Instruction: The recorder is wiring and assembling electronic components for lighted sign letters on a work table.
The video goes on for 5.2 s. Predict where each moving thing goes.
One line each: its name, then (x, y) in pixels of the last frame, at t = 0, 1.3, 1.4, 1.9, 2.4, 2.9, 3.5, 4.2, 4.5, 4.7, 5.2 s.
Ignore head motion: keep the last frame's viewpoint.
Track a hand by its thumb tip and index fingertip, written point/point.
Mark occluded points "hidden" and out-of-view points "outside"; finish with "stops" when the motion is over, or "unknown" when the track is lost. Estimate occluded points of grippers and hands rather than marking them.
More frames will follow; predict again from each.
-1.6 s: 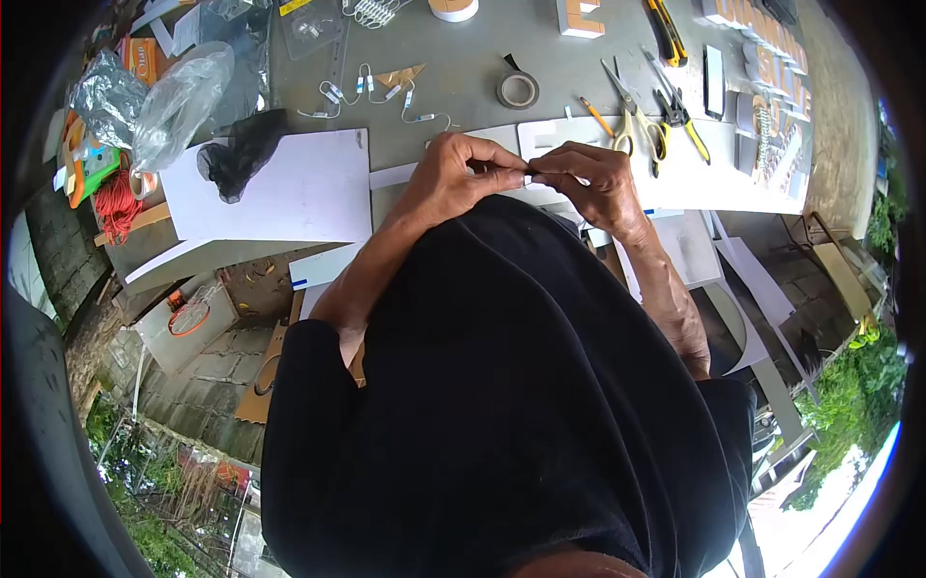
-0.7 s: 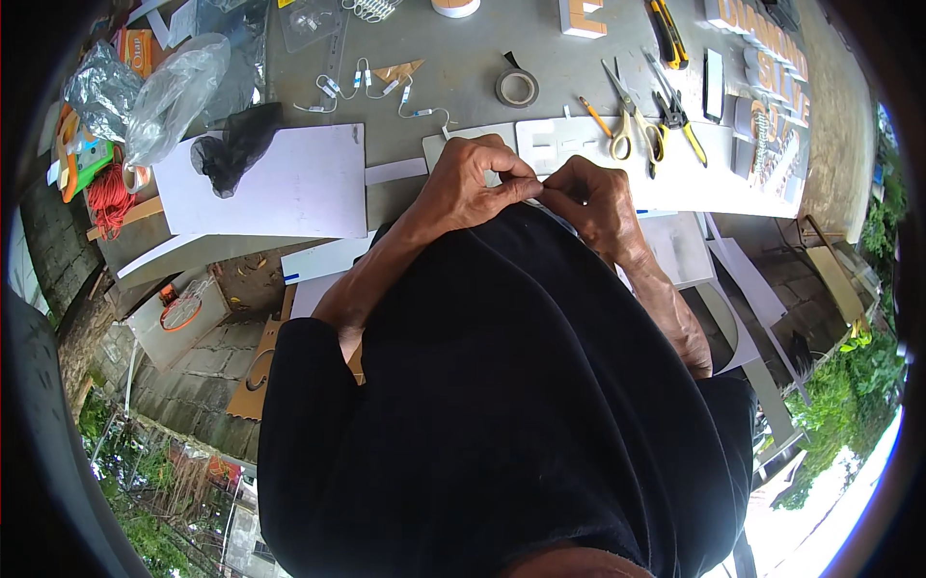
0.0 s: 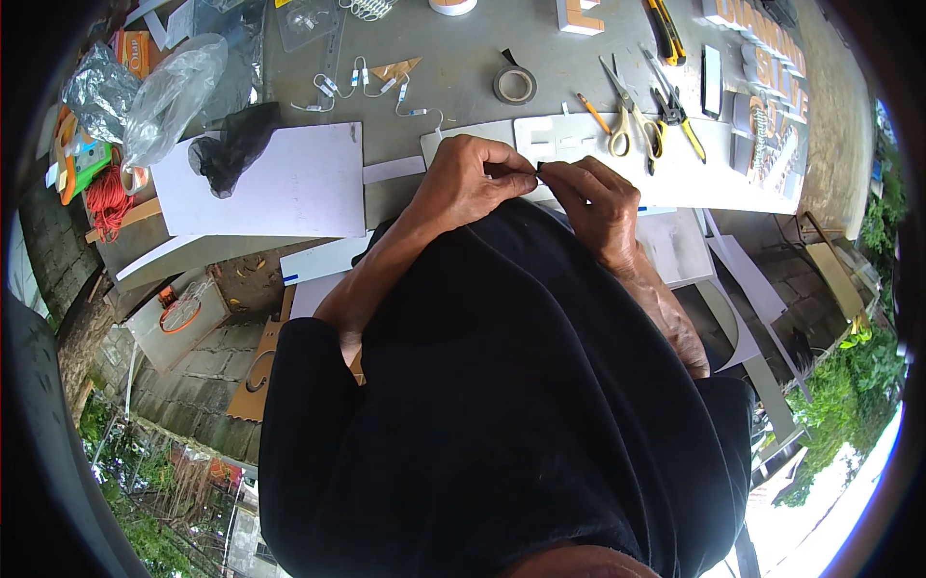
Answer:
left hand: (533, 184)/(528, 174) (523, 177)/(524, 172) (521, 176)/(522, 172) (515, 176)/(516, 178) (509, 173)/(515, 178) (512, 184)/(517, 186) (524, 184)/(528, 176) (525, 179)/(523, 173) (517, 178)/(518, 172) (512, 177)/(511, 172) (490, 134)/(497, 122)
right hand: (551, 180)/(549, 164) (545, 185)/(547, 168) (545, 186)/(546, 168) (543, 185)/(534, 168) (539, 192)/(528, 168) (534, 188)/(533, 176) (542, 184)/(549, 181) (539, 181)/(538, 177) (534, 182)/(536, 176) (528, 180)/(533, 176) (518, 127)/(519, 131)

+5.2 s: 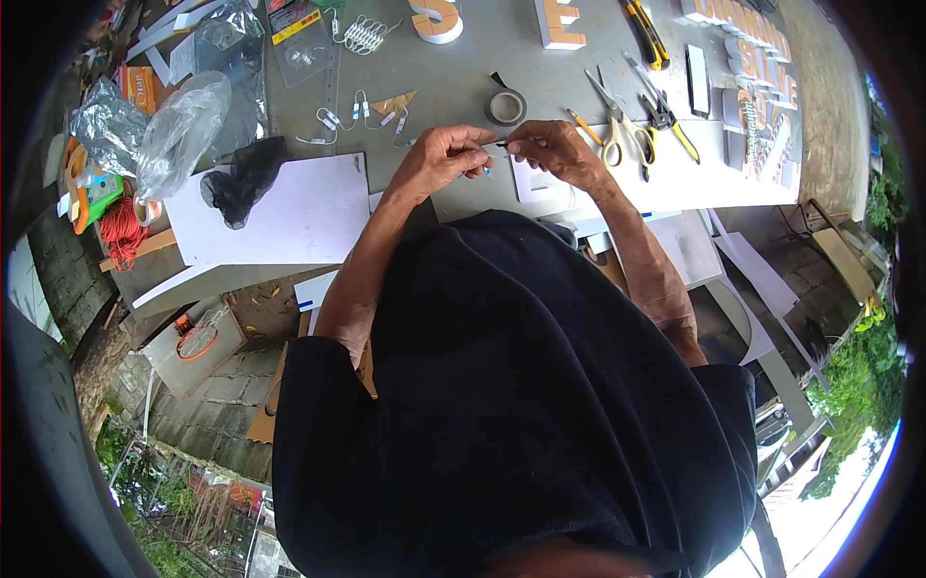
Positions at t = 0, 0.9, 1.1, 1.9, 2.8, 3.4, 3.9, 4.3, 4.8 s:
roll of black electrical tape: (505, 107) (507, 94) (515, 102) (490, 142) (497, 183) (483, 233) (482, 231) (482, 228) (465, 221)
cream-handled scissors: (619, 123) (619, 123) (619, 123) (619, 123) (619, 123) (619, 123) (619, 123) (616, 117) (631, 138)
left hand: (487, 154)/(493, 143) (488, 99)/(503, 100) (497, 101)/(516, 104) (507, 158)/(486, 133) (513, 193)/(505, 146) (510, 226)/(500, 207) (509, 227)/(527, 180) (506, 231)/(529, 184) (495, 224)/(517, 123)
right hand: (514, 146)/(515, 149) (513, 86)/(510, 50) (519, 90)/(516, 53) (540, 122)/(530, 119) (544, 156)/(547, 156) (545, 164)/(540, 185) (554, 129)/(536, 168) (611, 134)/(621, 133) (631, 175)/(624, 149)

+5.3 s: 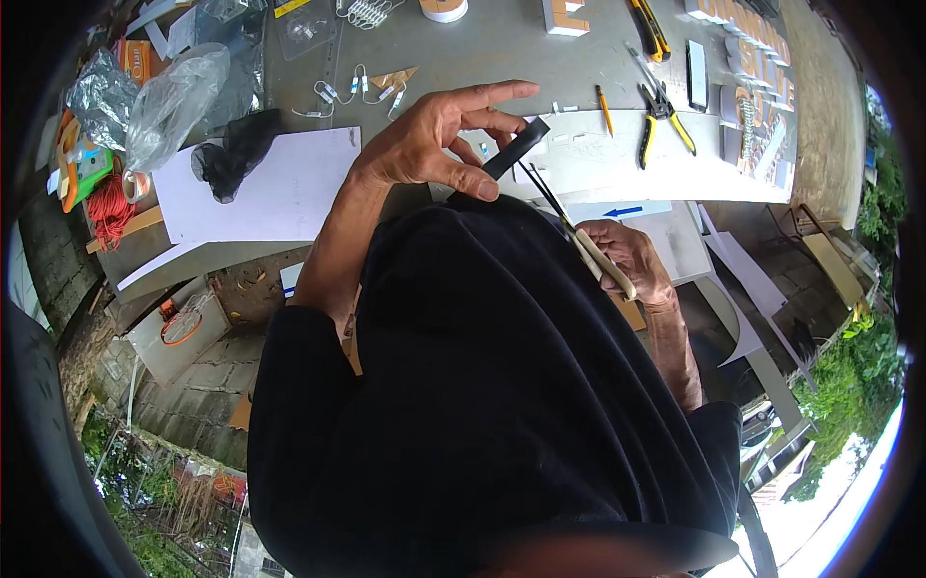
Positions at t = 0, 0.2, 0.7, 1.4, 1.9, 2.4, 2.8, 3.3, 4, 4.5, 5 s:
roll of black electrical tape: (466, 197) (467, 197) (473, 202) (474, 201) (484, 126) (525, 76) stops
cream-handled scissors: (573, 231) (574, 228) (568, 219) (565, 213) (601, 155) (623, 104) stops
wired string of white LED modules: (398, 98) (398, 98) (398, 98) (398, 98) (398, 98) (398, 98) (398, 98) (363, 84) (400, 99) stops
short piece of black tape: hidden hidden hidden (545, 146) (520, 49) (516, 36) (525, 59) (537, 91) (510, 131) (516, 134) (519, 139)
left hand: (496, 200)/(529, 88) (497, 205)/(534, 92) (503, 212)/(540, 100) (502, 211)/(536, 96) (519, 134)/(517, 36) (547, 54)/(513, 20) (497, 71)/(496, 64) (452, 90)/(452, 75) (478, 110)/(472, 111) (500, 128)/(495, 128) (506, 141)/(503, 139)
right hand: (593, 289)/(576, 228) (591, 281)/(576, 222) (586, 266)/(569, 216) (577, 259)/(567, 217) (608, 193)/(610, 161) (619, 125)/(625, 113) (509, 103)/(515, 87) (549, 98)/(548, 100) (522, 137)/(514, 135) (530, 138)/(523, 143) (531, 141)/(525, 144)

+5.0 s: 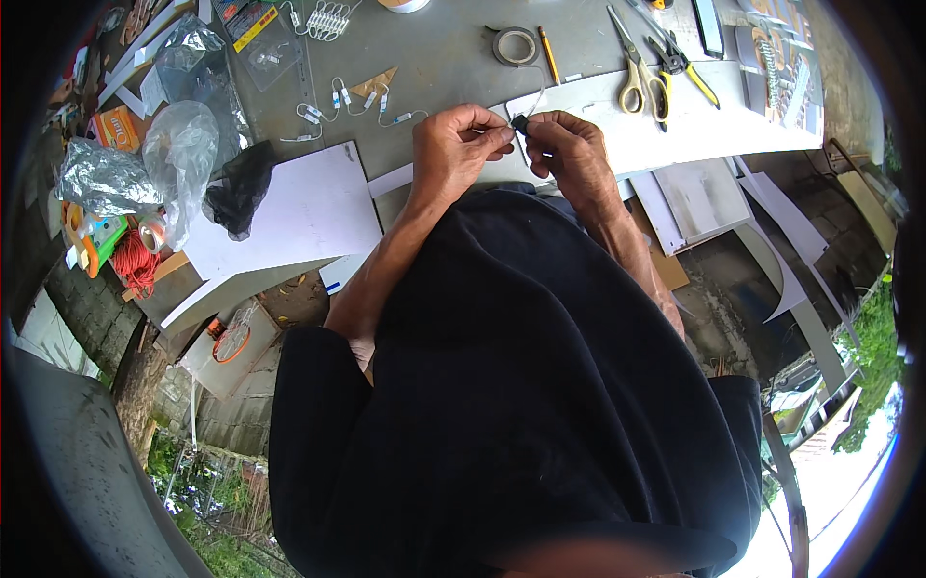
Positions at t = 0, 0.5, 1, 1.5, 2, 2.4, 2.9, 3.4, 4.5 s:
short piece of black tape: (521, 124) (516, 128) (515, 132) (519, 137) (525, 137) (524, 145) (522, 141) (530, 135) (513, 144)
right hand: (535, 124)/(529, 128) (531, 129)/(526, 131) (528, 131)/(521, 133) (536, 139)/(527, 138) (538, 141)/(529, 135) (539, 151)/(530, 143) (535, 146)/(527, 139) (541, 137)/(532, 130) (528, 145)/(519, 150)

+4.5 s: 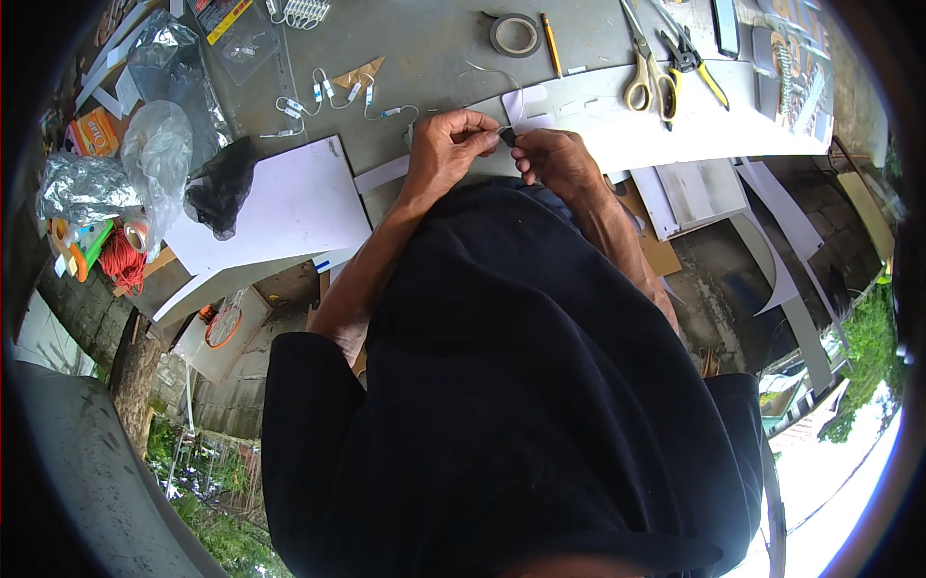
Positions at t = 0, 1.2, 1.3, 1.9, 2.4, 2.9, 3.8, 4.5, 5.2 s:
short piece of black tape: (508, 136) (505, 130) (508, 130) (519, 134) (509, 121) (505, 126) (498, 119) (505, 114) (501, 87)
left hand: (495, 135)/(495, 130) (498, 139)/(495, 116) (498, 136)/(498, 119) (501, 136)/(510, 125) (500, 129)/(497, 118) (485, 122)/(483, 115) (488, 123)/(484, 117) (491, 117)/(489, 112) (497, 89)/(489, 77)
right hand: (524, 137)/(514, 142) (522, 130)/(513, 133) (524, 128)/(514, 134) (532, 129)/(521, 139) (526, 122)/(515, 123) (517, 124)/(510, 130) (510, 117)/(504, 124) (517, 102)/(506, 116) (515, 79)/(501, 89)

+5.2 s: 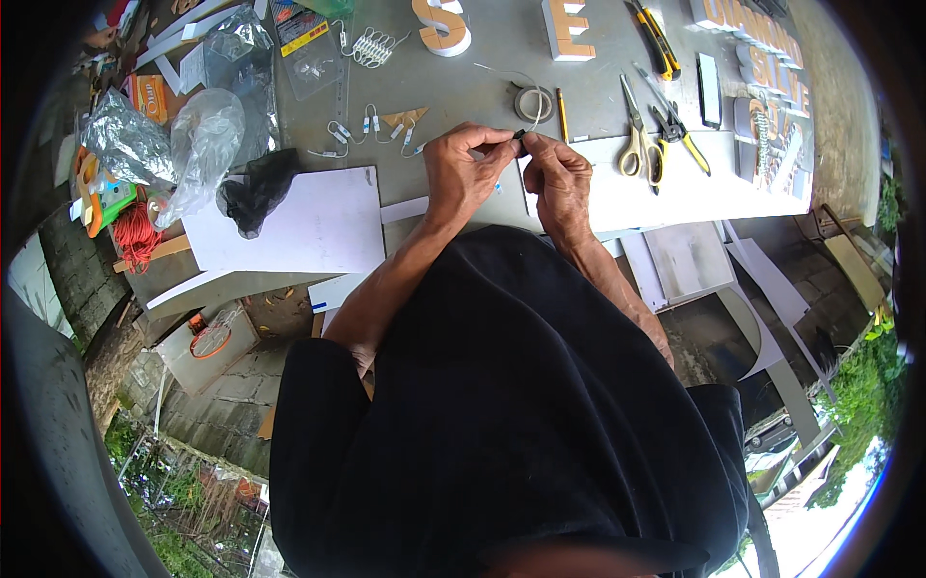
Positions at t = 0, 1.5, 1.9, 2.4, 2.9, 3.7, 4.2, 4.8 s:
short piece of black tape: (519, 143) (501, 176) (508, 181) (507, 184) (504, 199) (513, 204) stops
left hand: (516, 145)/(511, 134) (494, 173)/(491, 166) (497, 183)/(497, 174) (497, 178)/(500, 175) (501, 189)/(502, 184) (506, 195)/(505, 190) (507, 200)/(504, 196) (504, 194)/(508, 197)
right hand: (531, 137)/(519, 146) (511, 178)/(503, 167) (520, 180)/(511, 169) (515, 175)/(510, 174) (512, 198)/(510, 192) (522, 195)/(525, 191) (524, 197)/(520, 187) (525, 205)/(519, 187)

